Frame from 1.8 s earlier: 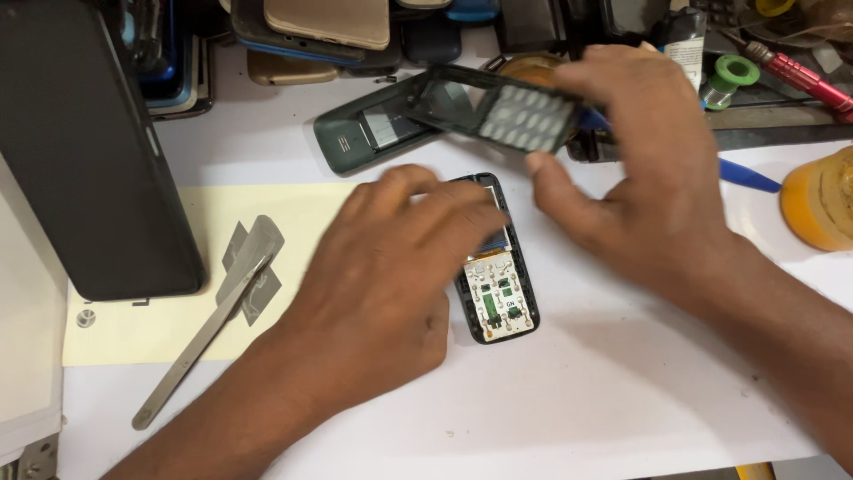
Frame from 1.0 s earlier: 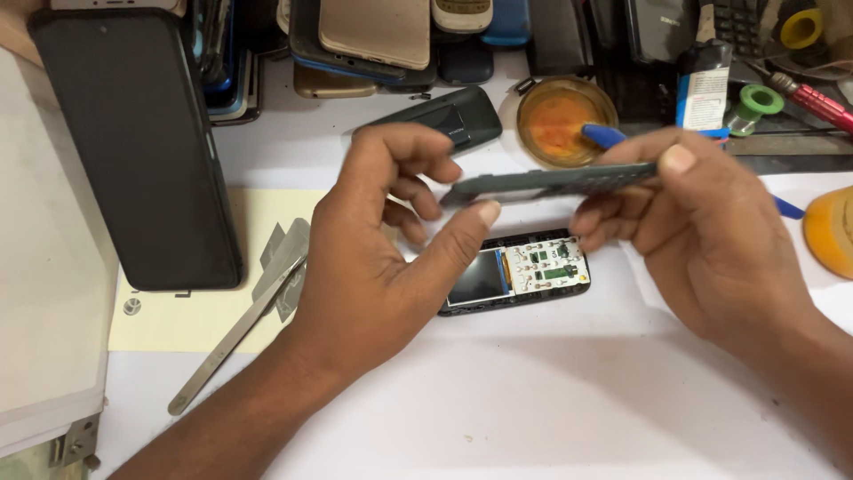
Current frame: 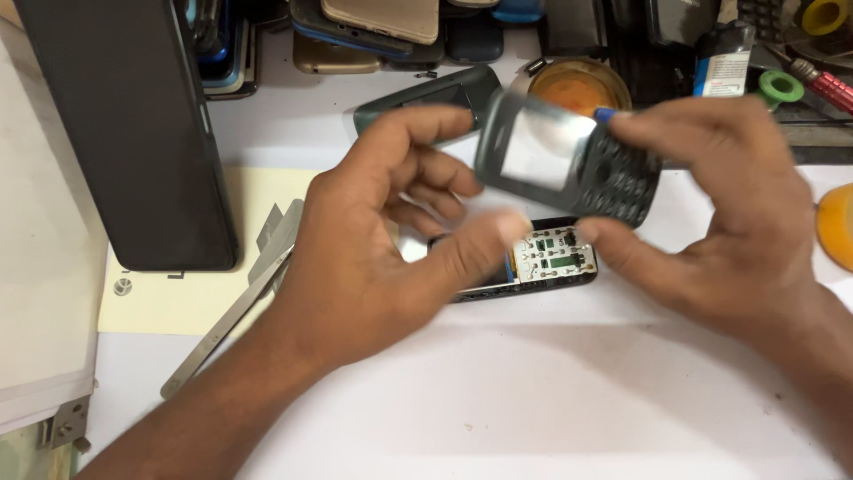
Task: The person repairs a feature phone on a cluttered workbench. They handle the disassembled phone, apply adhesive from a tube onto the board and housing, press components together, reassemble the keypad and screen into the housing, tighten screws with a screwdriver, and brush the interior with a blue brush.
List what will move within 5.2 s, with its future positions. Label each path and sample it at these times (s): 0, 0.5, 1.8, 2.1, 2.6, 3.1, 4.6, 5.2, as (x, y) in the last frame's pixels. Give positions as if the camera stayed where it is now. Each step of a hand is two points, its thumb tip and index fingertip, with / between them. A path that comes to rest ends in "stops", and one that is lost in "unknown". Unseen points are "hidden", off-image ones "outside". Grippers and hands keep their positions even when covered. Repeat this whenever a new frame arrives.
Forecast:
black phone front housing with keypad: (568, 160) (541, 233) (516, 253) (517, 251) (519, 249) (534, 216) (547, 194) (585, 235)
feature phone body with circuit board: (517, 261) (514, 276) (514, 284) (515, 283) (516, 280) (534, 232) (549, 222) (585, 248)
left hand: (511, 232)/(465, 120) (450, 298)/(468, 117) (445, 301)/(450, 229) (443, 301)/(445, 232) (437, 291)/(441, 240) (485, 256)/(474, 228) (496, 235)/(488, 227) (567, 295)/(561, 183)
right hand: (595, 223)/(631, 129) (583, 282)/(574, 205) (552, 303)/(540, 226) (552, 300)/(542, 227) (559, 295)/(544, 227) (565, 242)/(570, 201) (627, 182)/(614, 173) (595, 278)/(635, 215)

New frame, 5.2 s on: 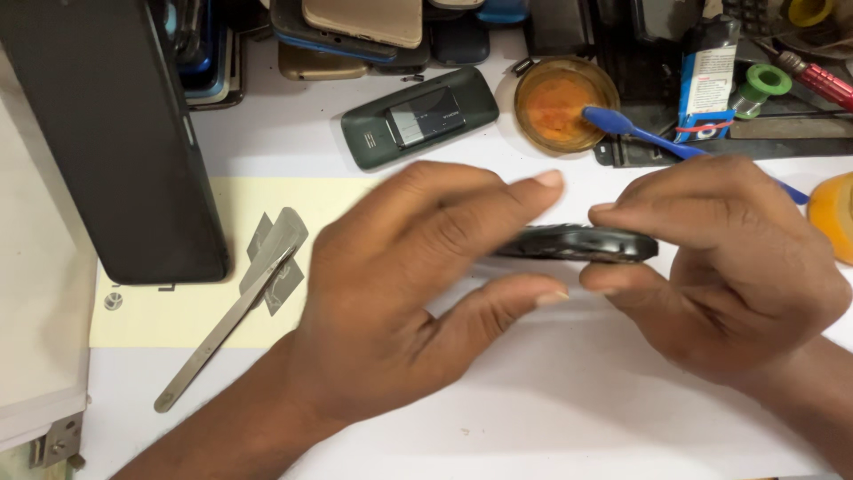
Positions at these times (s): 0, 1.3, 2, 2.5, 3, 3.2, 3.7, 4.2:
black phone front housing with keypad: (573, 233) (549, 237) (545, 241) (535, 211) (536, 246) (534, 249) (530, 235) (565, 276)
feature phone body with circuit board: (573, 247) (549, 244) (545, 249) (532, 229) (536, 256) (534, 259) (530, 250) (565, 287)
left hand: (555, 295)/(544, 182) (530, 262)/(530, 233) (527, 259)/(522, 239) (496, 235)/(488, 216) (534, 268)/(523, 242) (532, 273)/(516, 251) (527, 264)/(508, 236) (555, 314)/(558, 258)
right hand: (586, 275)/(623, 211) (541, 266)/(557, 214) (538, 268)/(558, 223) (571, 244)/(594, 187) (548, 276)/(561, 223) (547, 280)/(560, 231) (557, 273)/(574, 214) (568, 319)/(583, 247)

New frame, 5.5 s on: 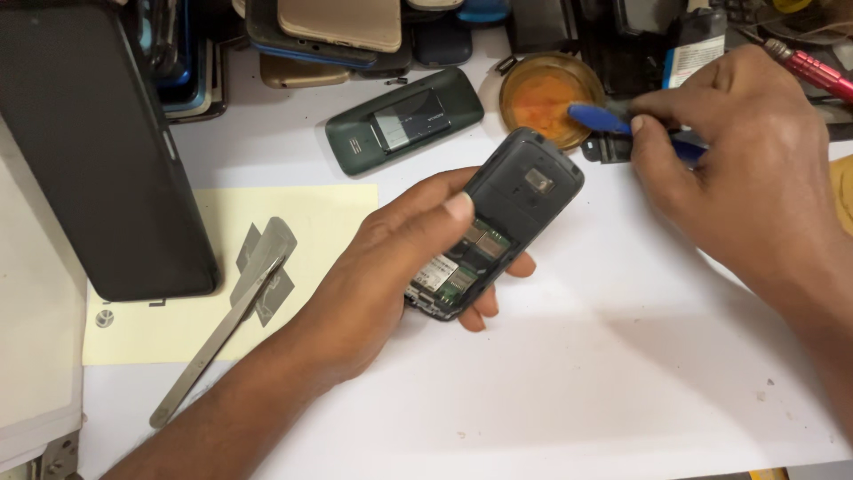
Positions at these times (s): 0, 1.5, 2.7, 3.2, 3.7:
feature phone body with circuit board: (493, 224) (485, 228) (465, 214) (477, 229) (475, 227)
blue toothbrush: (680, 147) (557, 237) (615, 209) stops
left hand: (461, 200)/(510, 182) (418, 168)/(519, 192) (415, 169)/(492, 200) (447, 185)/(505, 211) (436, 187)/(501, 182)
right hand: (643, 132)/(646, 107) (547, 245)/(563, 228) (585, 207)/(601, 198) (580, 203)/(600, 195) (580, 202)/(602, 193)

